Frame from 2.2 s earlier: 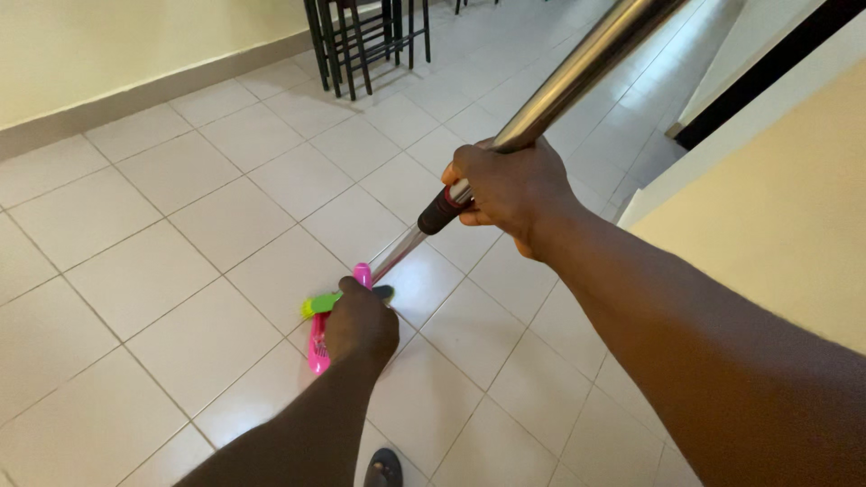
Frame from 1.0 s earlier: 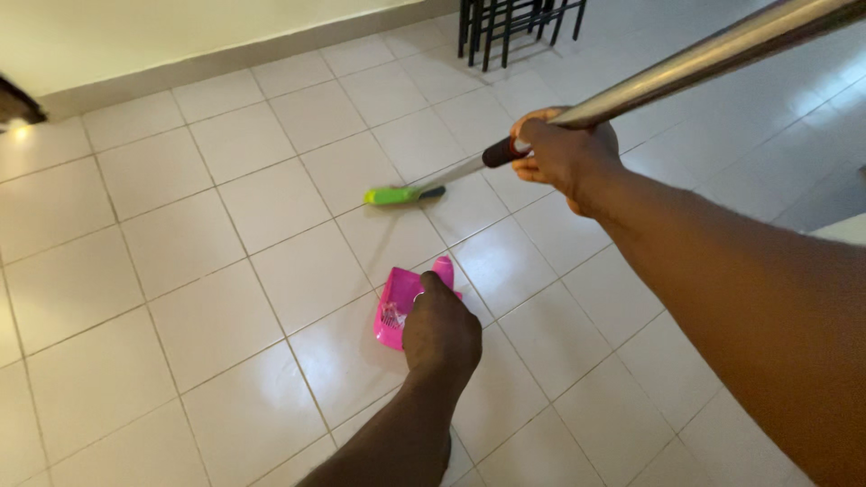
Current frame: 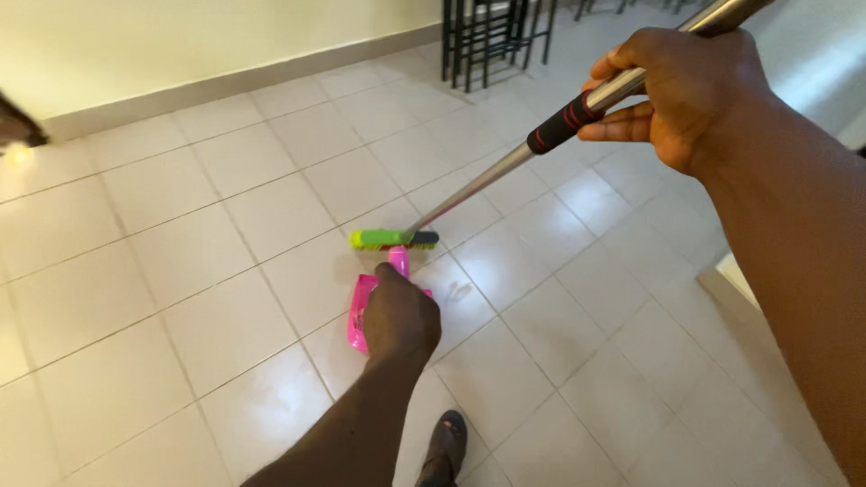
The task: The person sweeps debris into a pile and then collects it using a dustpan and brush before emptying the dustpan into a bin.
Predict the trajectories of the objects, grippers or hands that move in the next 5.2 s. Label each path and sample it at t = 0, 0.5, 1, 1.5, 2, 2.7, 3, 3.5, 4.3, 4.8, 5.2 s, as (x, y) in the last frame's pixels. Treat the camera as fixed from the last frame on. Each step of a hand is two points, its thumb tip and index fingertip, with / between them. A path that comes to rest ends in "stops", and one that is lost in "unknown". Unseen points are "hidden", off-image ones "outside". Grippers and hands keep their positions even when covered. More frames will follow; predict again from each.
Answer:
green broom with metal handle: (560, 126) (393, 125) (451, 192) (554, 232) (505, 186) (541, 281) (558, 328) (578, 289) (458, 277) (513, 398) (603, 334)
pink long-handled dustpan: (371, 310) (312, 334) (350, 318) (390, 360) (364, 386) (413, 372) (411, 382) (370, 400) (355, 401) (380, 416) (400, 429)
left hand: (415, 293)/(395, 281) (367, 305)/(347, 298) (374, 297)/(361, 295) (396, 315)/(376, 311) (415, 387)/(400, 367) (424, 375)/(404, 360) (432, 371)/(407, 360) (416, 393)/(400, 373) (400, 415)/(389, 397) (401, 400)/(384, 385) (394, 410)/(376, 391)
right hand: (616, 51)/(617, 64) (403, 102)/(407, 99) (466, 168)/(464, 173) (605, 152)/(595, 166) (530, 148)/(543, 149) (563, 266)/(555, 263) (591, 295)/(582, 299) (665, 222)/(647, 241) (474, 258)/(473, 261) (554, 365)/(544, 367) (687, 275)/(674, 286)

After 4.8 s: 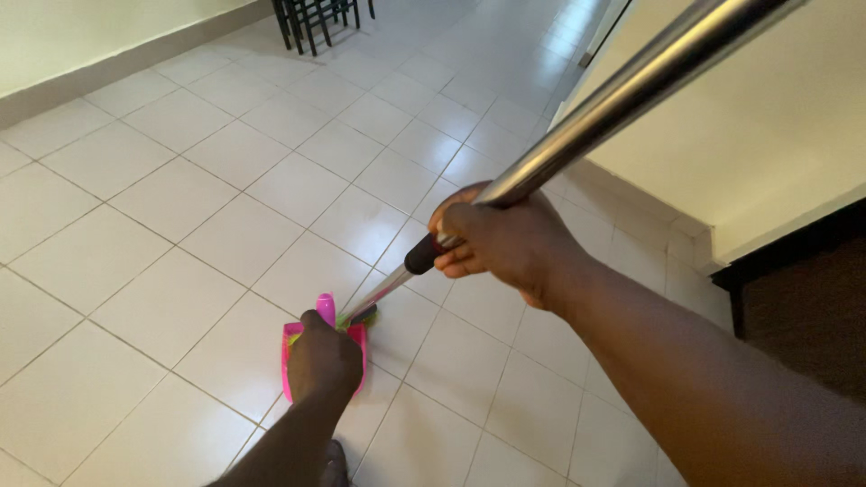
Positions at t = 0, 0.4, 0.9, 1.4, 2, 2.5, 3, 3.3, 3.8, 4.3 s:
green broom with metal handle: (424, 254) (471, 188) (425, 207) (427, 271) (454, 359) (477, 308) (416, 231) (383, 194) (360, 247) (391, 338)
pink long-handled dustpan: (323, 352) (345, 353) (322, 398) (332, 412) (332, 424) (319, 429) (301, 439) (289, 452) (289, 446) (297, 448)
left hand: (338, 331)/(318, 327) (335, 338)/(312, 332) (348, 409)/(330, 402) (368, 416)/(353, 401) (378, 411)/(361, 399) (366, 420)/(346, 405) (342, 432)/(324, 421) (329, 453)/(311, 432) (333, 447)/(315, 426) (330, 436)/(315, 423)
right hand: (443, 216)/(439, 228) (507, 123)/(505, 139) (428, 167)/(430, 184) (426, 243)/(439, 261) (454, 332)/(462, 348) (506, 244)/(512, 263) (436, 177)/(444, 188) (392, 139)/(403, 149) (361, 223)/(371, 219) (406, 324)/(402, 320)

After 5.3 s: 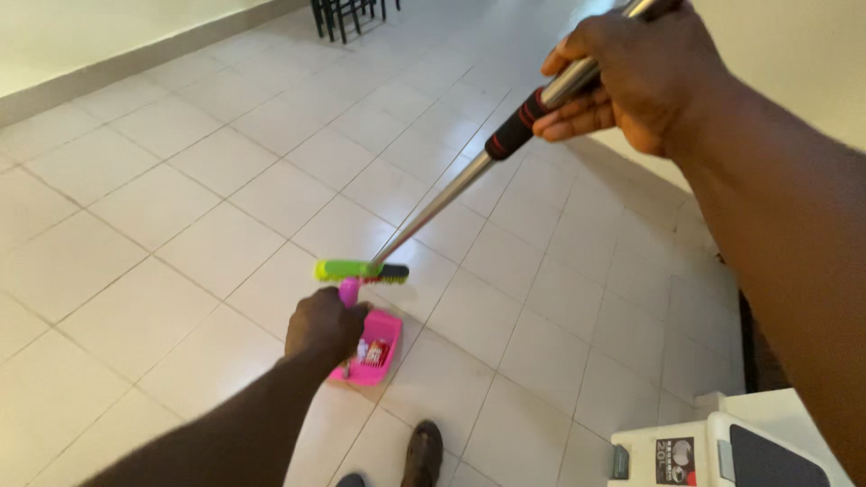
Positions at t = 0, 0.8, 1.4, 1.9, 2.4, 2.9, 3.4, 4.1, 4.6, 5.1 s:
green broom with metal handle: (516, 129) (436, 107) (445, 135) (480, 83) (465, 122) (451, 158) (490, 186) (498, 137) (495, 185) (469, 199)
pink long-handled dustpan: (365, 346) (374, 296) (374, 300) (374, 301) (383, 305) (395, 274) (390, 294) (379, 297) stops
left hand: (370, 300)/(346, 310) (374, 231)/(348, 239) (377, 228)/(352, 232) (379, 237)/(355, 239) (382, 245)/(359, 244) (392, 233)/(368, 233) (396, 242)/(372, 242) (386, 256)/(365, 251) (391, 253)/(371, 249) (391, 252)/(372, 248)
right hand: (573, 33)/(564, 66) (443, 60)/(450, 77) (451, 70)/(456, 90) (519, 2)/(521, 40) unknown

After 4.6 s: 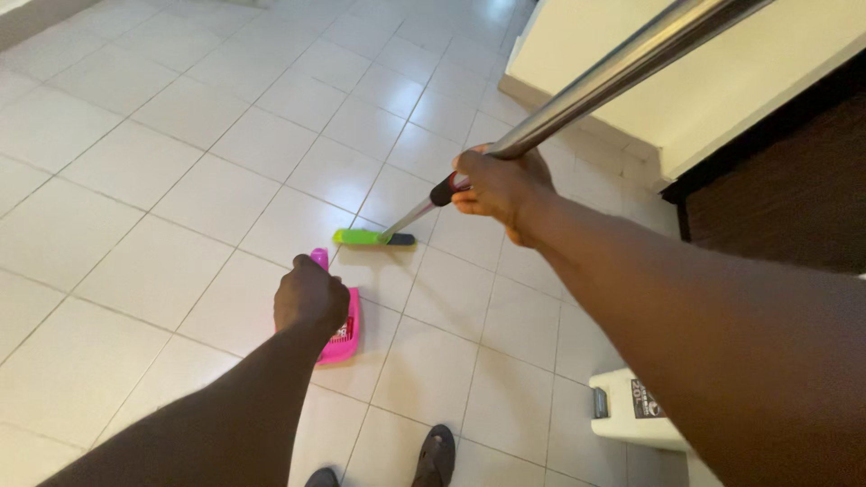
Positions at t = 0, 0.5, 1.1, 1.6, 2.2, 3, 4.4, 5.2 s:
green broom with metal handle: (445, 191) (423, 225) (470, 166) (493, 105) (513, 50) outside outside outside
pink long-handled dustpan: (337, 326) (336, 332) (328, 332) (323, 342) (348, 240) (423, 117) (434, 59) (453, 91)
left hand: (336, 277)/(312, 275) (336, 275)/(313, 273) (341, 284)/(315, 282) (325, 290)/(303, 283) (359, 200)/(343, 195) (437, 92)/(422, 90) (449, 54)/(442, 55) (470, 60)/(455, 59)
right hand: (456, 161)/(462, 167) (433, 182)/(429, 197) (522, 74)/(512, 101) (579, 1)/(563, 36) outside outside outside outside

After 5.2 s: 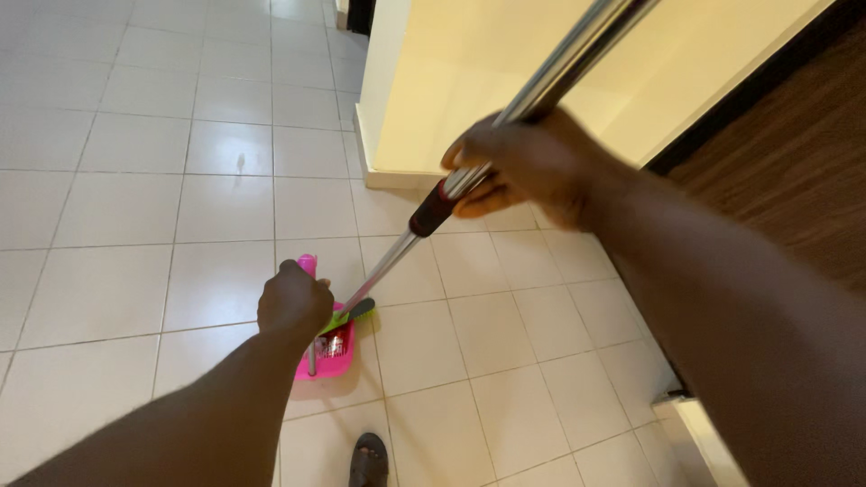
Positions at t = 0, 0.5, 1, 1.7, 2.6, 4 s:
green broom with metal handle: (433, 210) (391, 153) (264, 205) (417, 209) (394, 262) (594, 406)
pink long-handled dustpan: (325, 344) (301, 373) (245, 356) (288, 379) (299, 425) outside
left hand: (326, 283)/(300, 283) (291, 336)/(266, 335) (275, 344)/(252, 343) (322, 337)/(292, 335) (345, 412)/(316, 406) (375, 476)/(345, 461)
right hand: (462, 147)/(457, 157) (423, 79)/(422, 90) (272, 190)/(275, 196) (459, 129)/(452, 128) (402, 243)/(400, 245) (681, 353)/(643, 330)

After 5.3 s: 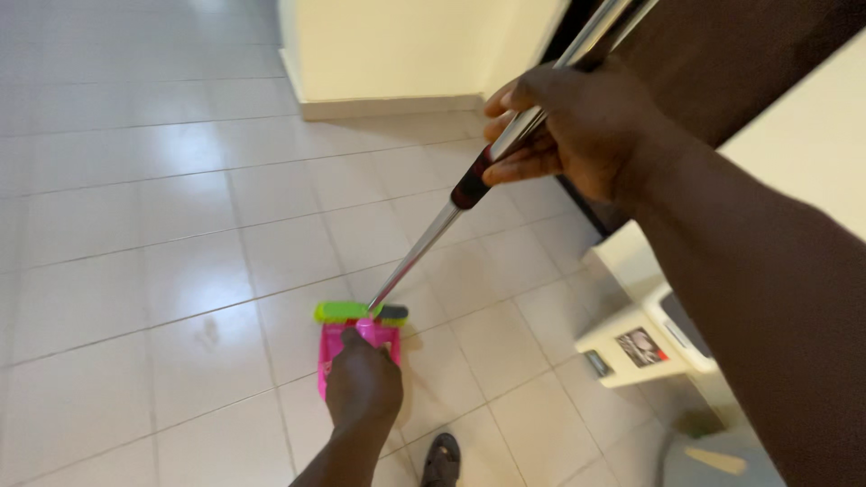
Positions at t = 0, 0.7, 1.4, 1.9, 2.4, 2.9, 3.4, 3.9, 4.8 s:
green broom with metal handle: (474, 183) (398, 177) (505, 237) (424, 147) (400, 235) (501, 334) (567, 394) (608, 294) (807, 170)
pink long-handled dustpan: (356, 352) (320, 362) (343, 375) (349, 385) (355, 426) (381, 434) (419, 425) (424, 417) (628, 349)
left hand: (385, 346)/(359, 343) (368, 344)/(344, 344) (388, 348)/(361, 350) (386, 385)/(361, 386) (406, 406)/(387, 412) (423, 399)/(399, 401) (409, 389)/(380, 395) (427, 396)/(398, 394) (623, 343)/(600, 330)
right hand: (513, 97)/(499, 112) (408, 150)/(413, 156) (537, 161)/(526, 180) (446, 86)/(449, 99) (399, 210)/(405, 212) (515, 319)/(509, 327) (585, 369)/(568, 376) (651, 234)/(621, 233) outside/(840, 122)

